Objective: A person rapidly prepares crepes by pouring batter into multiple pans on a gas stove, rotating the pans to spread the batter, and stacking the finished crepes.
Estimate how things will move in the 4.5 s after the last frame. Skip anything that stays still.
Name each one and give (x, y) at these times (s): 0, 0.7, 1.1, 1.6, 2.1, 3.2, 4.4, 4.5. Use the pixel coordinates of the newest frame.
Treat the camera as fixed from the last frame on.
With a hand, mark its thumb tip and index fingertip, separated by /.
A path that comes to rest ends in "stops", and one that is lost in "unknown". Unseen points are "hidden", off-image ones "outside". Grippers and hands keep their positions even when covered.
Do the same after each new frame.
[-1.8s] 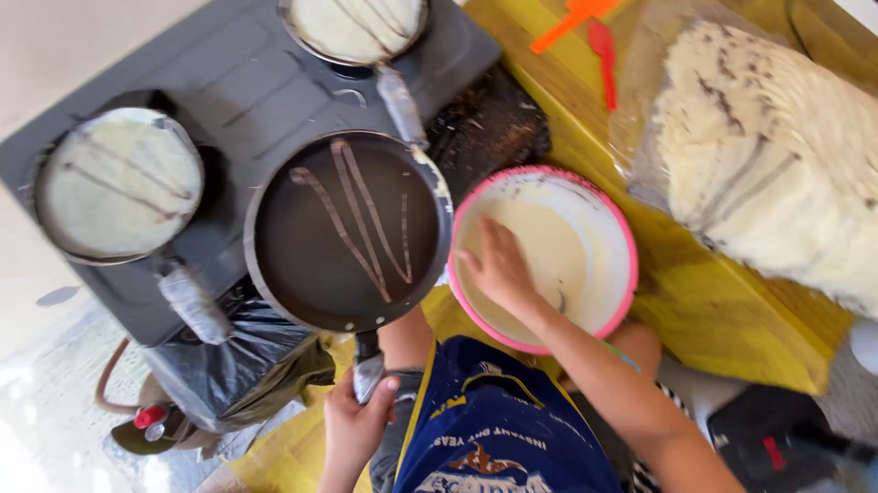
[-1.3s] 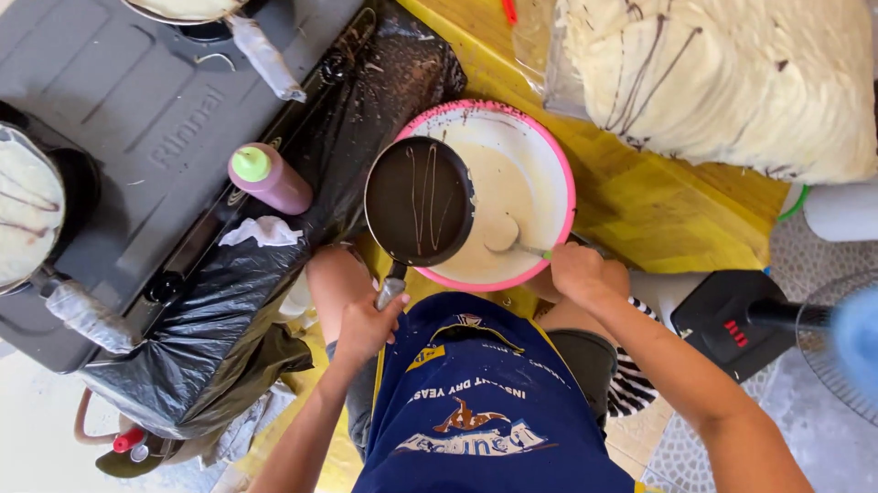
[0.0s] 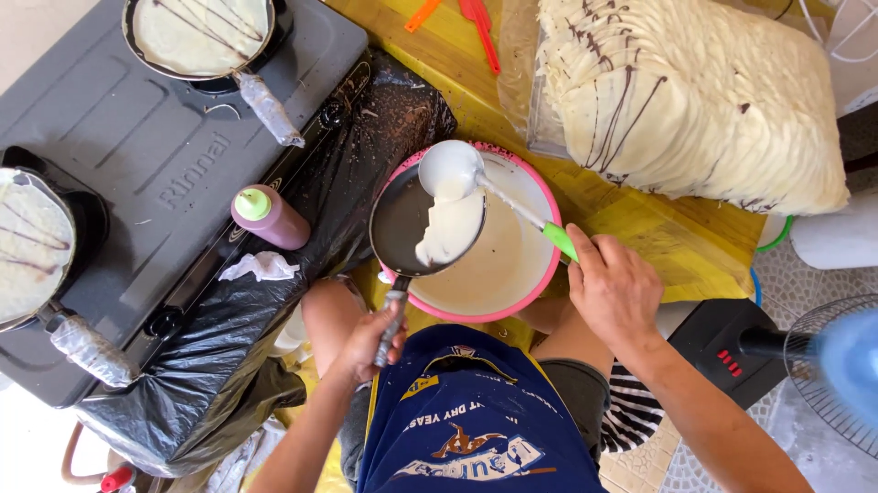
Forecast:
small black frying pan with wrapped handle: (425, 222) (472, 233) (491, 247) (516, 224) (510, 205) (453, 209) (437, 242) (429, 199)
metal ladle with green handle: (510, 204) (516, 227) (535, 244) (541, 223) (560, 248) (568, 243) hidden hidden
left hand: (396, 301)/(404, 327) (442, 280)/(437, 309) (456, 325)/(440, 340) (489, 339)/(477, 344) (465, 317)/(445, 327) (427, 301)/(406, 316) (440, 308)/(437, 332) (423, 279)/(424, 302)
right hand: (581, 258)/(570, 234) (582, 288)/(577, 257) (592, 298)/(596, 273) (635, 280)/(613, 253) (647, 300)/(637, 277) (607, 296)/(619, 276) (273, 102)/(278, 125) (242, 93)/(240, 111)

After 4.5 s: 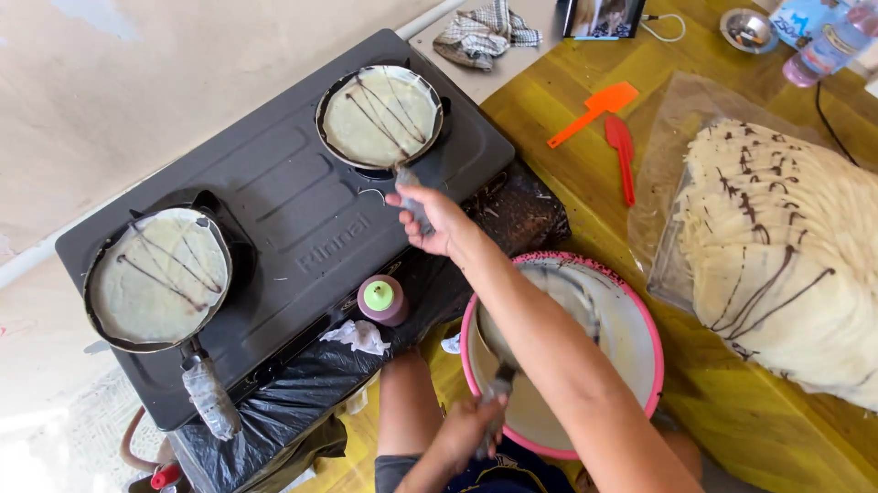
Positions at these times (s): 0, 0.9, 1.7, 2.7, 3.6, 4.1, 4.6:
small black frying pan with wrapped handle: (538, 326) (382, 114) stops
small black frying pan with wrapped handle: (380, 116) (791, 212) (756, 197) (721, 215) (625, 107) (769, 80) (793, 83)
thin crepe with chocolate zigzag: (380, 115) (781, 209) hidden hidden (725, 222) (687, 237) (713, 219)
left hand: (506, 396)/(500, 421) (389, 179)/(398, 204) (501, 393)/(498, 413) (550, 467)/(536, 479) (655, 247)/(645, 257) (687, 204)/(687, 182) (682, 203)/(683, 187)
right hand: (396, 187)/(387, 201) (732, 359)/(730, 372) (819, 284)/(829, 227) (812, 277)/(787, 237) (675, 238)/(656, 275) (729, 197)/(731, 203) (733, 208)/(736, 188)

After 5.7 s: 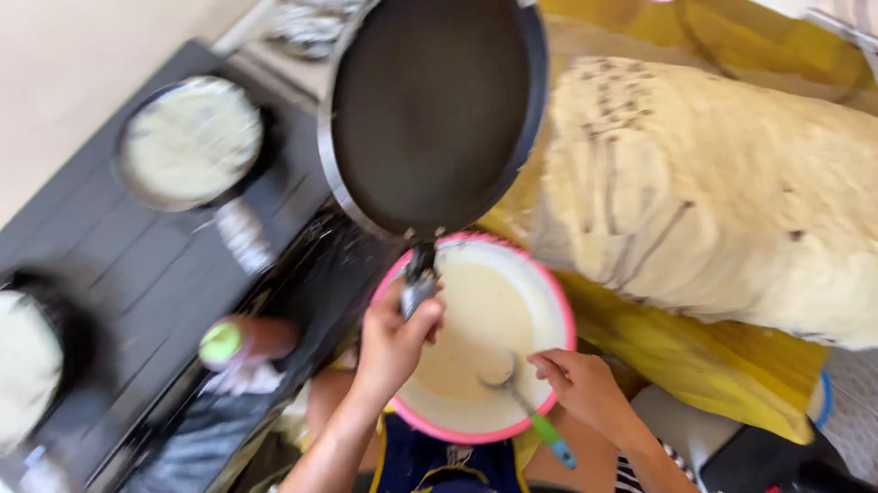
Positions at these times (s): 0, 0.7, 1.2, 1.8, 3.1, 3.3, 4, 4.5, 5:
small black frying pan with wrapped handle: (432, 112) (241, 414) (452, 379) (160, 380) outside outside (399, 360) (429, 350) (404, 328)
small black frying pan with wrapped handle: (14, 367) (14, 367) (14, 367) (14, 367) (158, 268) (148, 273) stops
squeeze bottle with green cap: (248, 341) (339, 383) (488, 432) (367, 316) (292, 295) stops
metal ladle with green handle: (530, 409) (530, 409) (530, 409) (530, 409) (530, 409) (530, 409) (523, 389) (513, 415) (503, 363)
thin crepe with chocolate zigzag: (14, 367) (14, 367) (14, 367) (14, 367) (156, 269) (148, 273) stops
left hand: (435, 302)/(438, 293) outside (425, 490)/outside outside outside outside (372, 470)/(358, 491) (391, 420)/(381, 438) (375, 408)/(377, 430)
right hand: (540, 363)/(527, 360) (298, 411)/(333, 326) (503, 465)/(498, 399) (351, 330)/(371, 278) (204, 360)/(215, 367) (213, 349)/(216, 374) (569, 411)/(576, 408) (585, 466)/(584, 430) (587, 429)/(576, 398)

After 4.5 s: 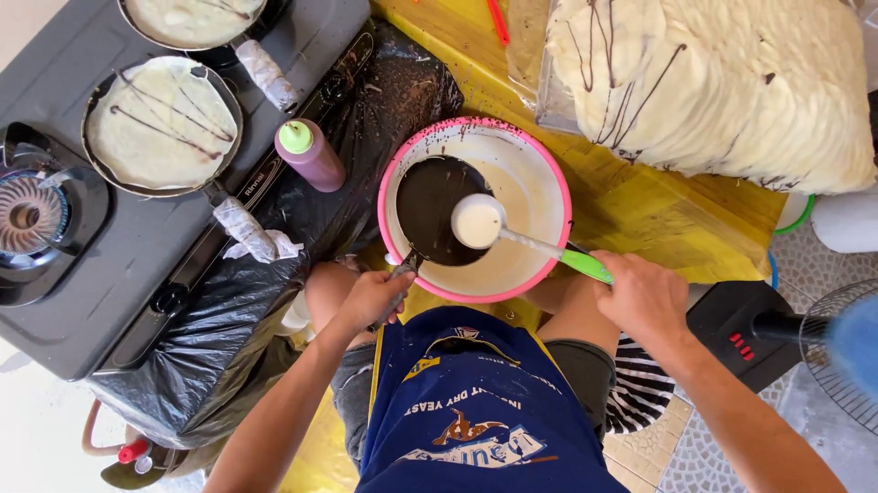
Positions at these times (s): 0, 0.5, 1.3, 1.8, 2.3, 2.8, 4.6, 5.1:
small black frying pan with wrapped handle: (446, 211) (422, 189) (483, 201) (496, 216) (471, 199) (471, 220) (43, 219) (38, 244)
small black frying pan with wrapped handle: (162, 126) (162, 126) (162, 126) (162, 126) (162, 126) (162, 126) (389, 103) outside
metal ladle with green handle: (532, 244) (526, 188) (519, 210) (561, 206) (536, 259) (521, 272) stops
thin crepe with chocolate zigzag: (162, 126) (162, 126) (162, 126) (162, 126) (162, 126) (162, 126) (392, 104) outside
left hand: (414, 276)/(404, 296) (399, 263)/(401, 287) (459, 256)/(459, 282) (465, 298)/(453, 315) (392, 271)/(384, 278) (406, 278)/(396, 287) (87, 294)/(127, 300) unknown
right hand: (597, 281)/(593, 257) (599, 248)/(591, 216) (581, 266)/(577, 238) (605, 268)/(609, 241) (561, 288)/(566, 280) (542, 300)/(548, 286) (512, 230)/(468, 212) (645, 141)/(667, 126)

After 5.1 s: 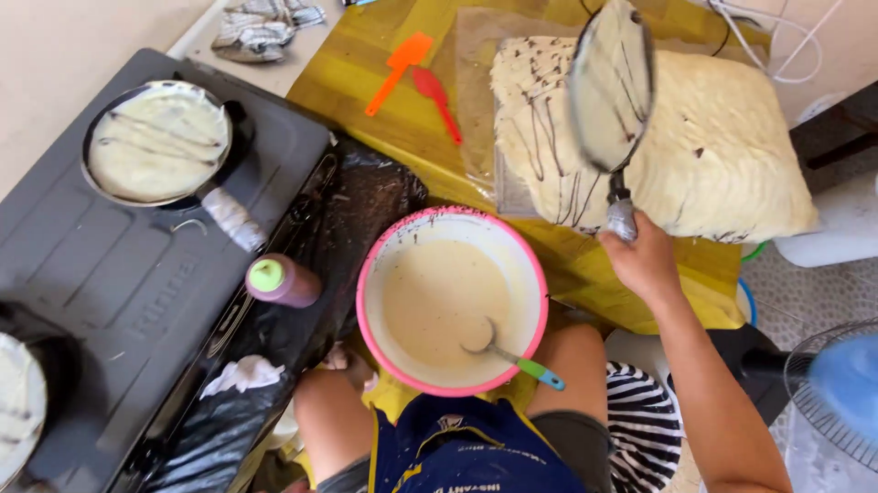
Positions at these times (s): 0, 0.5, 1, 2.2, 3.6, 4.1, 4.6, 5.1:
small black frying pan with wrapped handle: (612, 85) (568, 126) (535, 112) (353, 253) (184, 409) (440, 354) (399, 337) (78, 486)
squeeze bottle with green cap: (284, 281) (284, 281) (284, 281) (284, 281) (311, 289) (483, 326) (496, 328) (261, 320)
thin crepe with chocolate zigzag: (612, 85) (581, 126) (554, 161) (556, 152) stops
right hand: (600, 237)/(617, 220) (658, 202)/(645, 162) (624, 136)/(601, 108) (577, 178)/(578, 198) (296, 313)/(316, 255) (506, 365)/(499, 324) (468, 346)/(487, 295) (259, 363)/(278, 286)

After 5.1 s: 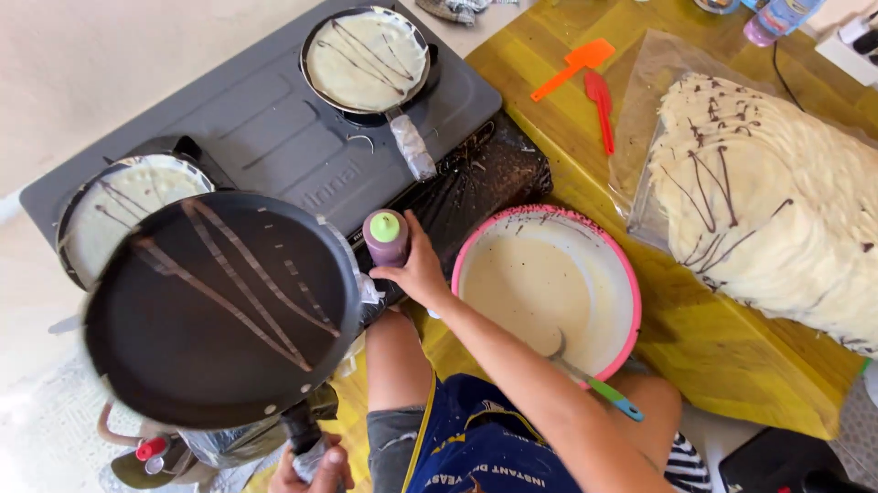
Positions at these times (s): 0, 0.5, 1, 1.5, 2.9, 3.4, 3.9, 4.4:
small black frying pan with wrapped handle: (222, 310) (495, 295) (526, 285) (519, 267) (579, 308) (584, 310) (565, 305) (561, 296)
metal ladle with green handle: (590, 381) (578, 359) (627, 355) (629, 312) (665, 327) (664, 333) (661, 324) (599, 373)
left hand: (338, 446)/(339, 439) (466, 395)/(441, 415) (479, 347)/(453, 358) (483, 329)/(472, 353) (530, 388)/(516, 403) (530, 393)/(516, 411) (518, 386)/(504, 403) (489, 359)/(462, 364)
right hand: (375, 275)/(412, 215) (610, 385)/(613, 390) (698, 417)/(682, 382) (693, 379)/(678, 345) (695, 400)/(704, 369) (694, 404)/(710, 374) (681, 390)/(697, 363) (618, 407)/(613, 387)

